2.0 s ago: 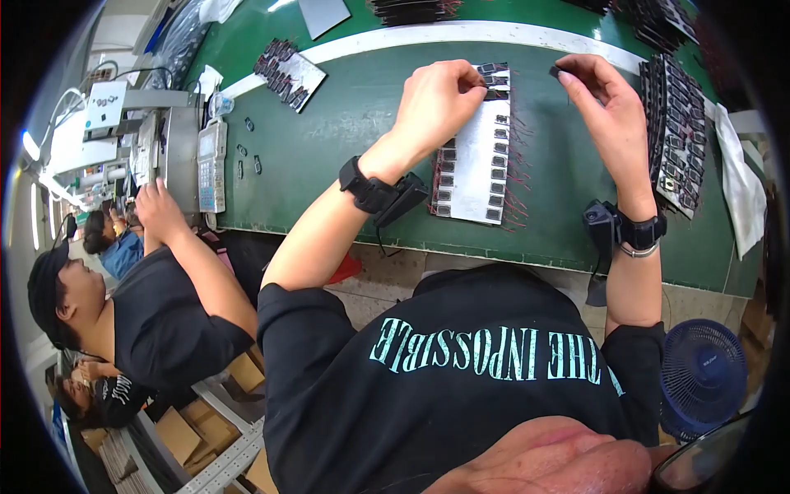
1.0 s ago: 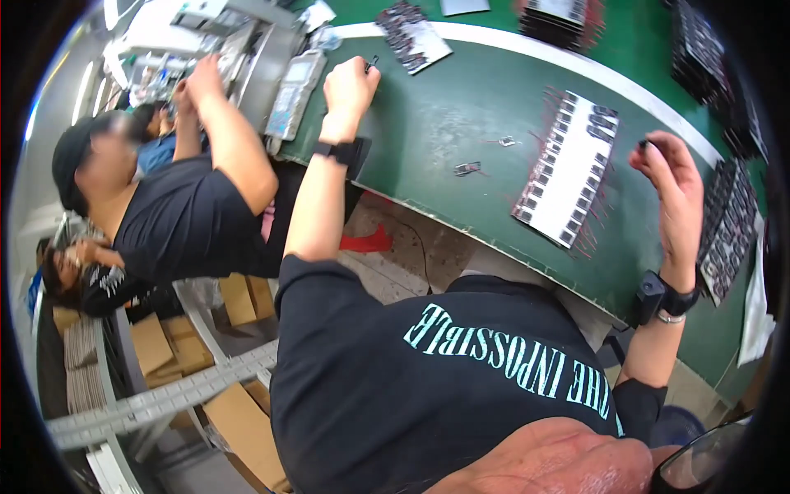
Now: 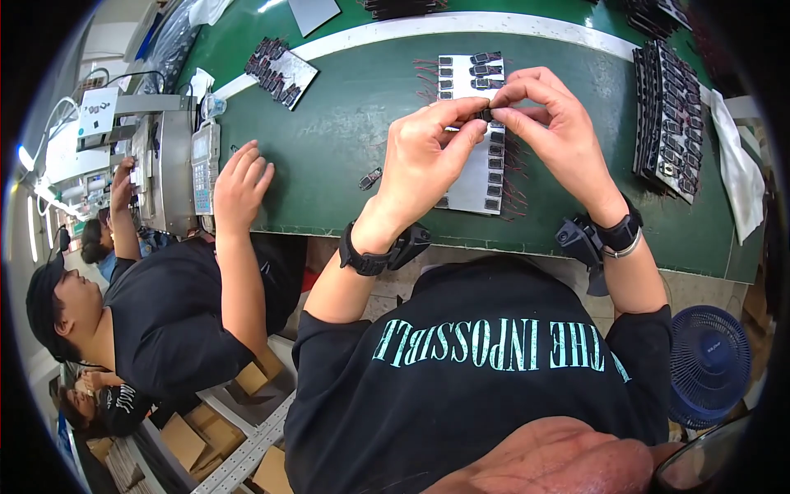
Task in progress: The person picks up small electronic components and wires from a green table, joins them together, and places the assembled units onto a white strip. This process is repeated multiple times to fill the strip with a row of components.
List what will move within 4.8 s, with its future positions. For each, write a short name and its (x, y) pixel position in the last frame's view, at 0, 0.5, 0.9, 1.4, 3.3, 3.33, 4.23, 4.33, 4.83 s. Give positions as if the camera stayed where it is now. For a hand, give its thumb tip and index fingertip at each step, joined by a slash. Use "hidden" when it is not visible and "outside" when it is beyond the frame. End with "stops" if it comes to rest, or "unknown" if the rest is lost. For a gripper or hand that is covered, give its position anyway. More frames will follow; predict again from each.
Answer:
small speaker with wires: (486, 115) (491, 121) (496, 124) (428, 78) (489, 100) (489, 100) hidden hidden hidden
black plastic housing: (480, 115) (486, 125) (493, 127) (424, 81) (485, 103) stops
small speaker with wires: (483, 110) (483, 110) (483, 110) (483, 110) (512, 87) (507, 88) (483, 116) (481, 117) (472, 133)
black plastic housing: hidden hidden hidden (257, 151) (311, 137) (318, 132) (481, 126) (476, 121) (471, 129)
left hand: (480, 129)/(483, 103) (480, 130)/(485, 107) (486, 130)/(489, 111) (408, 88)/(409, 75) (307, 151)/(310, 147) (315, 148)/(317, 143) (488, 146)/(480, 106) (484, 140)/(473, 103) (476, 139)/(474, 114)
right hand: (503, 110)/(499, 101) (504, 116)/(500, 99) (502, 124)/(496, 101) (516, 105)/(513, 86) (547, 83)/(540, 72) (544, 84)/(536, 73) (501, 112)/(491, 102) (500, 111)/(490, 102) (496, 122)/(489, 112)

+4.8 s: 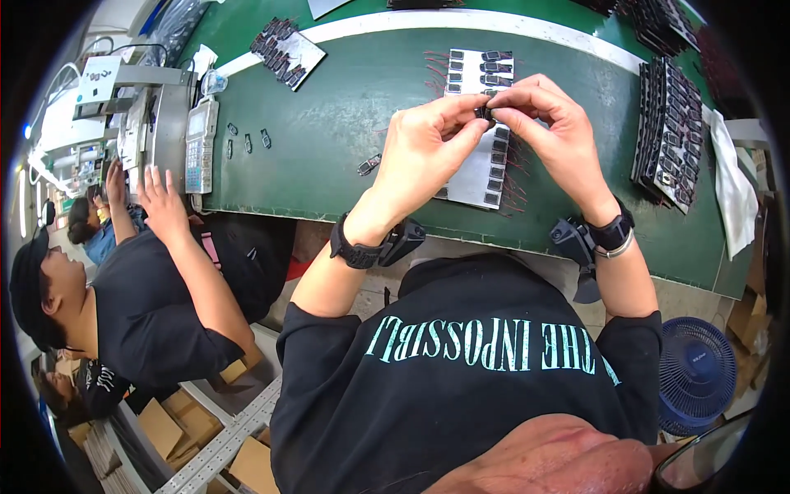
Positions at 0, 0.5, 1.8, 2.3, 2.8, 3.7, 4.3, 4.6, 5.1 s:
small speaker with wires: (486, 114) (492, 116) (489, 115) (484, 111) (483, 112) (480, 113) (483, 123) (476, 140) (454, 99)
black plastic housing: (481, 114) (487, 116) (485, 116) (480, 111) (480, 112) (477, 113) (480, 123) (475, 139) (450, 100)
left hand: (483, 127)/(482, 102) (488, 128)/(482, 110) (479, 127)/(479, 111) (474, 126)/(475, 108) (476, 127)/(476, 107) (474, 129)/(470, 111) (470, 132)/(466, 121) (468, 150)/(461, 139) (428, 104)/(428, 94)
right hand: (504, 112)/(497, 102) (505, 114)/(495, 108) (500, 115)/(489, 103) (498, 114)/(488, 102) (498, 118)/(493, 106) (496, 121)/(488, 106) (494, 129)/(487, 101) (488, 151)/(479, 124) (518, 122)/(516, 109)

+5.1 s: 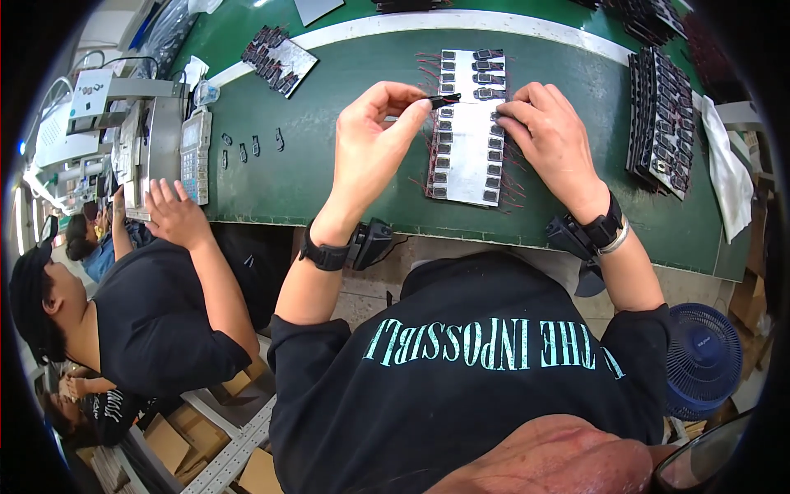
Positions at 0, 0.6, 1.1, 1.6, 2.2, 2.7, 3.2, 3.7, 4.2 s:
small speaker with wires: (447, 99) (491, 109) hidden hidden hidden hidden hidden hidden hidden
black plastic housing: (443, 100) (490, 109) (485, 106) (486, 97) stops
small speaker with wires: (497, 116) (582, 72) (555, 79) (559, 84) (500, 97) (534, 82) (496, 108) (498, 115) (500, 119)
black plastic housing: (279, 140) (279, 140) (279, 140) (279, 134) (480, 109) (493, 103) (495, 103) (499, 112) (502, 117)
left hand: (421, 105)/(421, 95) (477, 110)/(471, 103) (473, 108)/(467, 98) (286, 134)/(279, 139) (462, 117)/(451, 111) (493, 119)/(492, 104) (491, 122)/(487, 94) (494, 130)/(489, 105) (494, 130)/(494, 114)
right hand: (512, 119)/(508, 106) (585, 82)/(584, 69) (566, 86)/(561, 72) (566, 88)/(555, 75) (513, 92)/(495, 84) (539, 93)/(528, 81) (512, 108)/(505, 99) (511, 117)/(508, 110) (506, 127)/(499, 103)

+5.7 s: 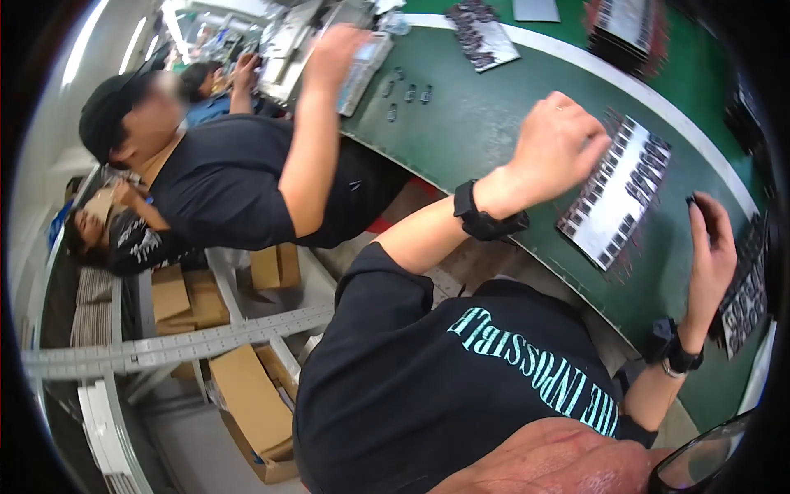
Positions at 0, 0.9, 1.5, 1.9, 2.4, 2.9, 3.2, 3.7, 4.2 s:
small speaker with wires: (691, 201) (662, 189) (629, 191) (641, 180) (633, 194) (633, 205) (629, 208) (624, 207) (623, 201)
black plastic housing: hidden (479, 104) (623, 182) (630, 174) (630, 191) (630, 203) (627, 207) (622, 206) (621, 199)
left hand: (585, 134)/(583, 127) (476, 118)/(475, 103) (614, 188)/(644, 153) (621, 187)/(629, 162) (628, 204)/(636, 182) (627, 215)/(635, 195) (620, 210)/(627, 200) (617, 203)/(623, 198) (621, 191)/(624, 189)
right hand: (693, 207)/(694, 194) (669, 198)/(668, 188) (641, 198)/(636, 187) (651, 197)/(651, 184) (644, 202)/(645, 192) (640, 211)/(644, 194) (630, 218)/(638, 201) (631, 213)/(637, 191) (632, 206)/(635, 191)

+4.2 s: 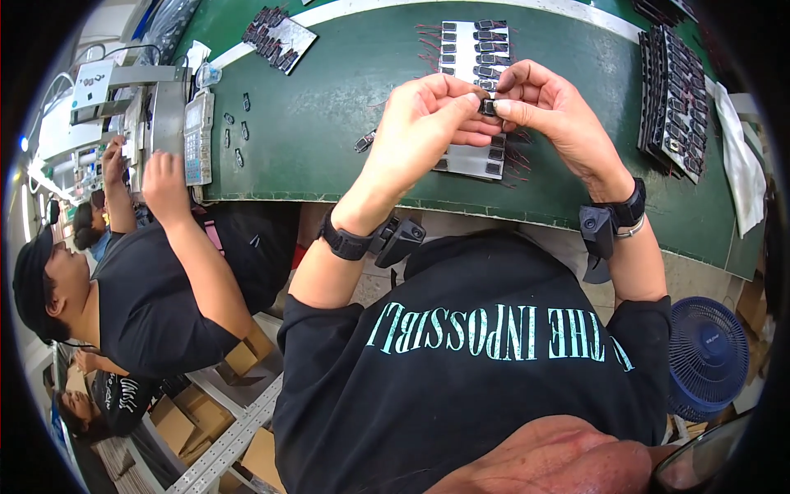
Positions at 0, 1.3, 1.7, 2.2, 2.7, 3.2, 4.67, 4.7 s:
small speaker with wires: hidden (497, 126) (504, 112) (540, 76) (557, 61) (541, 76) (514, 82) (514, 82)
left hand: (479, 99)/(485, 95) (470, 96)/(466, 91) (474, 98)/(470, 92) (486, 106)/(479, 93) (440, 85)/(435, 82) (314, 88)/(304, 101) (504, 105)/(506, 71) (503, 104)/(504, 71)
right hand: (501, 107)/(499, 91) (528, 115)/(526, 101) (521, 111)/(516, 101) (552, 81)/(543, 73) (555, 74)/(545, 63) (553, 80)/(539, 67) (530, 86)/(525, 72) (530, 87)/(525, 74)

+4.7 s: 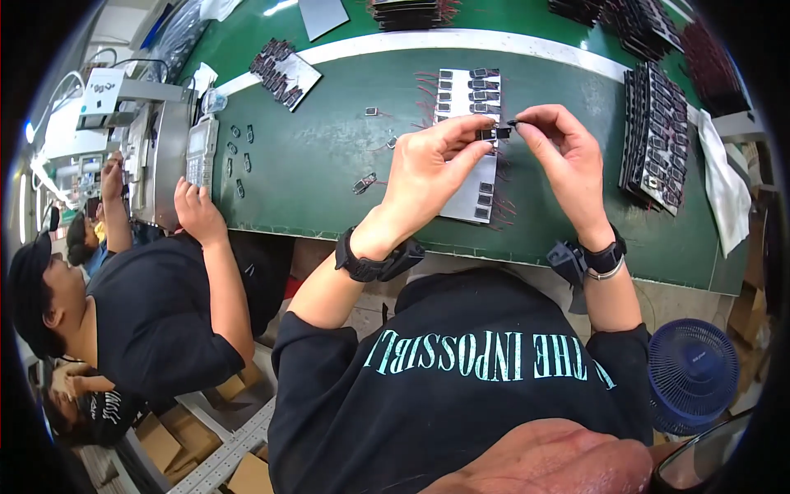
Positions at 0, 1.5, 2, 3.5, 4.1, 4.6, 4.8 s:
small speaker with wires: (502, 131) (499, 163) (489, 159) hidden hidden hidden hidden
black plastic housing: (488, 133) (496, 163) (486, 159) (481, 164) stops
small speaker with wires: (486, 186) hidden hidden (542, 119) (535, 120) (525, 118) (523, 114)
black plastic housing: hidden hidden hidden (248, 161) (228, 172) (287, 156) (287, 158)
left hand: (491, 153)/(494, 121) (489, 165)/(497, 149) (476, 162)/(481, 151) (300, 143)/(288, 145) (269, 155)/(260, 160) (292, 161)/(284, 161) (294, 159)/(282, 156)
right hand: (517, 136)/(513, 123) (507, 163)/(515, 150) (497, 162)/(500, 140) (546, 119)/(531, 105) (543, 121)/(529, 107) (533, 118)/(521, 108) (531, 114)/(519, 104)

